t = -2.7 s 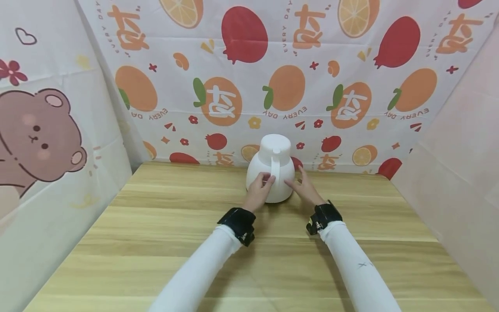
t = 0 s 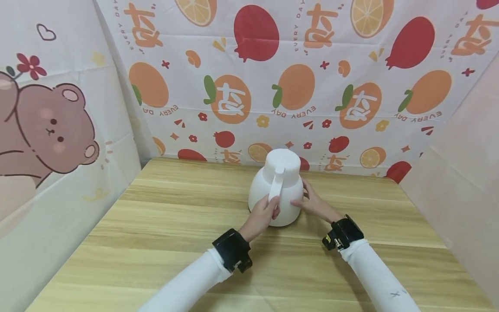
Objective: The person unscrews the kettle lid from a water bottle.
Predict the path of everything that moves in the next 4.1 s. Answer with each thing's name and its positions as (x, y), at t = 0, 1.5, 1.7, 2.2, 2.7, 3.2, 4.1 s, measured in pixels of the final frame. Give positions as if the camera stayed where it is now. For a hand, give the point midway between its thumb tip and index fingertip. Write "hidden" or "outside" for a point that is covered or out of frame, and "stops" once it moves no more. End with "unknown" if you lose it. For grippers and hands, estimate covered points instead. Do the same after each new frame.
white thermal kettle: (277, 190) (273, 216) (272, 218) (270, 224) stops
white kettle lid: (282, 159) (280, 181) (279, 183) (277, 190) stops
left hand: (265, 203) (259, 237) (258, 242) (260, 253) (267, 262) (268, 261) (276, 243)
right hand: (282, 188) (280, 212) (280, 214) (279, 220) (279, 224) (279, 223) (264, 198)

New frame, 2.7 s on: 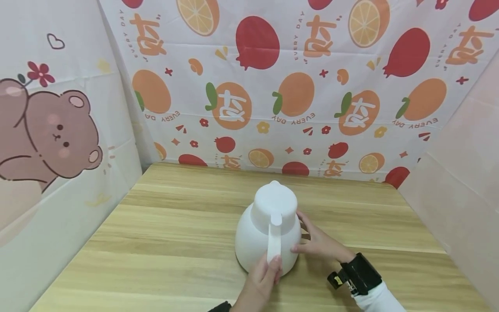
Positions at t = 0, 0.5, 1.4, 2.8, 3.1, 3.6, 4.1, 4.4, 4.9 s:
left hand: (268, 265) (269, 265) (277, 247) (273, 241) stops
right hand: (279, 228) (279, 227) (265, 202) (254, 205) (256, 208) (263, 210) (265, 209) (256, 199) (247, 199)

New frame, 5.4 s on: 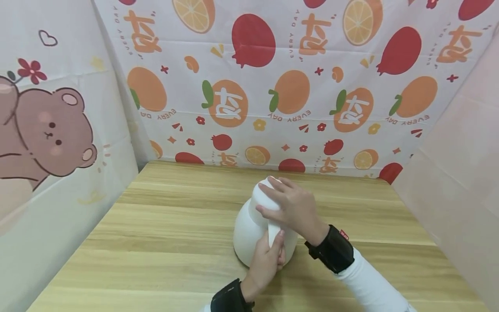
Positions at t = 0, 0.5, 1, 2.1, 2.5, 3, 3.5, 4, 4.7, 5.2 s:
right hand: (245, 198) (250, 203) (248, 198) (256, 207) (249, 194) (245, 199) (249, 203) (255, 206) (248, 197) (248, 198)

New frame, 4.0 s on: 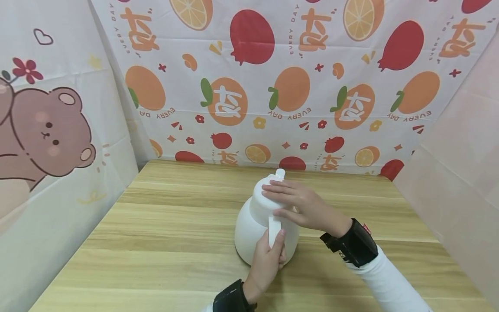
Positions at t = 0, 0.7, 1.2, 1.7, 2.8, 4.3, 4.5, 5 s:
right hand: (255, 206) (248, 196) (248, 197) (253, 202) (246, 197) (246, 200) (250, 204) (252, 206)

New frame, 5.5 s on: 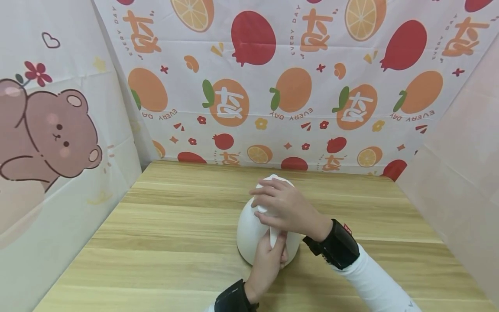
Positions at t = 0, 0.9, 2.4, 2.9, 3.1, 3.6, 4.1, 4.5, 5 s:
right hand: (243, 211) (258, 218) (250, 201) (249, 200) (250, 199) stops

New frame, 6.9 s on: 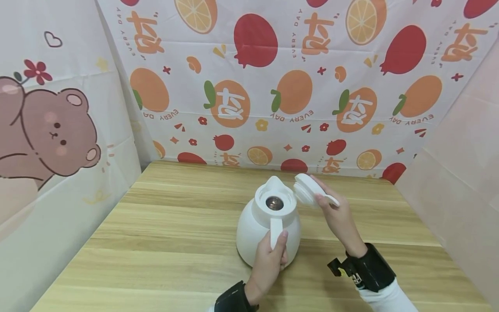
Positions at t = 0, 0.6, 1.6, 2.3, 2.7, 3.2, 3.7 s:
white kettle lid: (310, 190) (319, 198) (330, 219) (333, 232) (335, 237) (335, 241) (335, 243)
right hand: (301, 187) (312, 192) (327, 210) (330, 221) (331, 224) (332, 228) (333, 230)

